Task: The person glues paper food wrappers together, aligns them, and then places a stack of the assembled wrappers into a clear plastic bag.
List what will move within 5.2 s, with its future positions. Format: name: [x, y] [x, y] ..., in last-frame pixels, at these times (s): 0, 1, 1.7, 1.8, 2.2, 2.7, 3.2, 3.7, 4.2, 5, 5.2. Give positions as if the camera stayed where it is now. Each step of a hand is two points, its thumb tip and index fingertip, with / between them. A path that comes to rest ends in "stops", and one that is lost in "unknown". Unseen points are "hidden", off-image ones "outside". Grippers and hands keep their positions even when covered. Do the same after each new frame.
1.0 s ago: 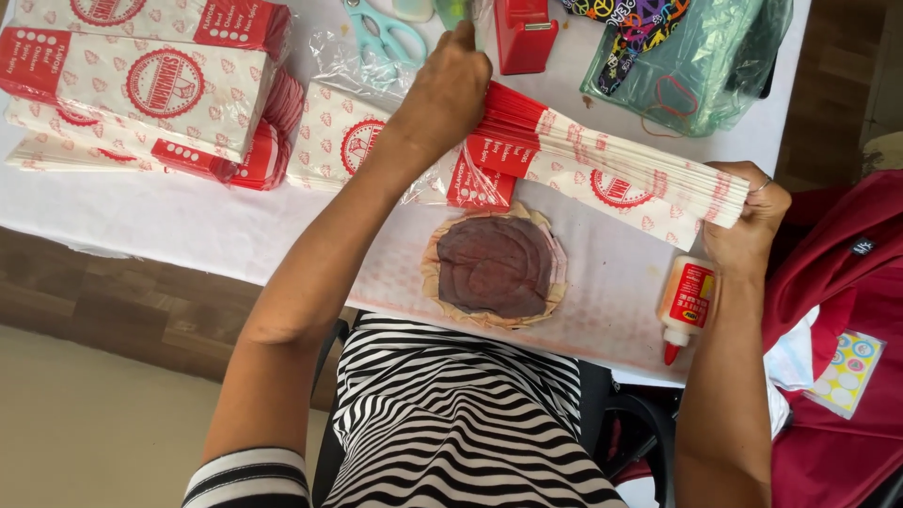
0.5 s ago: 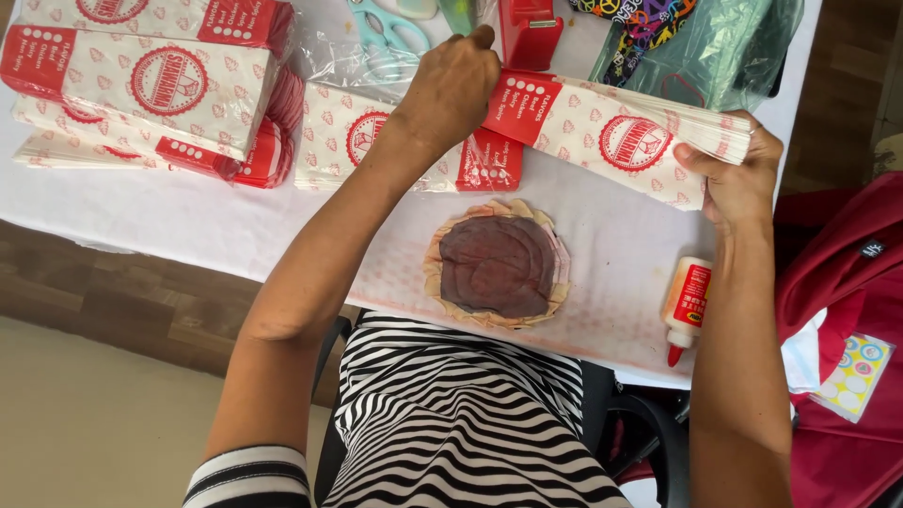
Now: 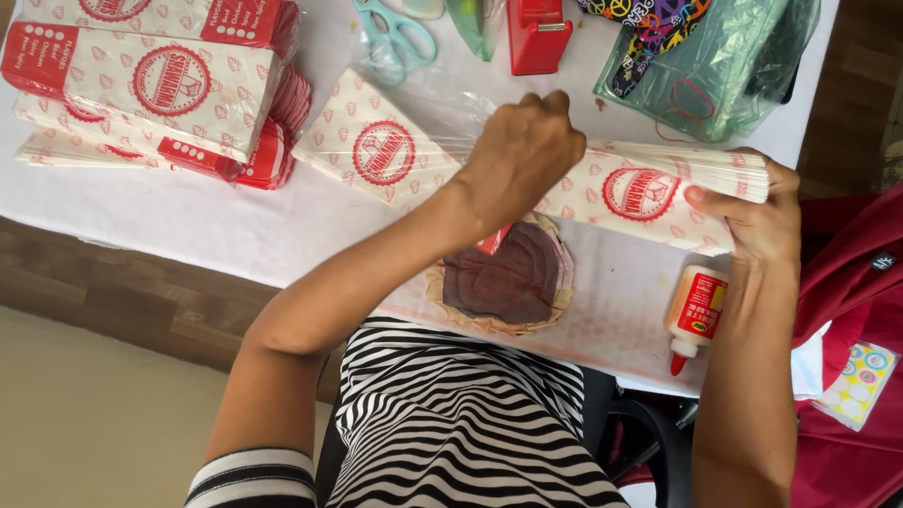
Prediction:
stack of red and white paper wrappers: [628, 188] [596, 164] [590, 196] [591, 197] [583, 186] [572, 181] [575, 186] [548, 169] [537, 160] [498, 163] [487, 161]
clear plastic bag containing wrappers: [409, 152] [411, 141] [440, 203] [438, 203] [439, 203] [451, 210] [433, 206] [425, 202] [434, 199] [404, 215] [400, 213]
left hand: [520, 137]/[538, 158] [529, 111]/[548, 102] [549, 171]/[566, 164] [546, 167]/[561, 161] [553, 166]/[577, 138] [495, 154]/[474, 105] [563, 170]/[530, 135] [569, 163]/[557, 105] [432, 129]/[430, 118] [392, 175]/[391, 139] [396, 175]/[399, 147]
right hand: [691, 195]/[717, 172] [648, 190]/[675, 179] [635, 216]/[658, 201] [640, 213]/[663, 199] [627, 199]/[650, 175] [651, 186]/[641, 168] [635, 199]/[667, 171] [590, 186]/[623, 149] [610, 172]/[619, 141] [569, 171]/[591, 110] [560, 165]/[581, 109]

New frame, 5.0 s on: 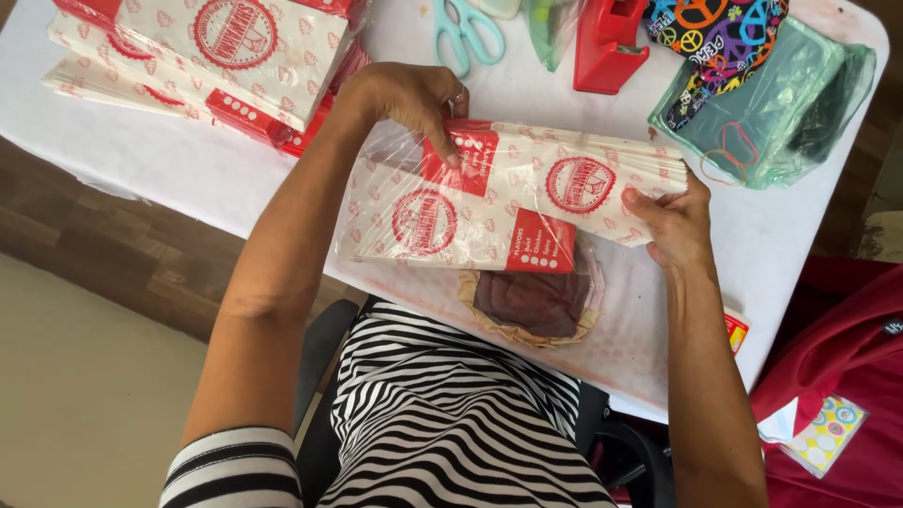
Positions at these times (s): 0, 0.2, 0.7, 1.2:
stack of red and white paper wrappers: [556, 175] [545, 170] [531, 167] [525, 165]
left hand: [453, 169]/[453, 132] [458, 170]/[460, 142] [415, 172]/[415, 140] [424, 167]/[435, 120]
right hand: [623, 193]/[651, 137] [615, 186]/[642, 134] [601, 182]/[631, 133] [592, 180]/[613, 146]

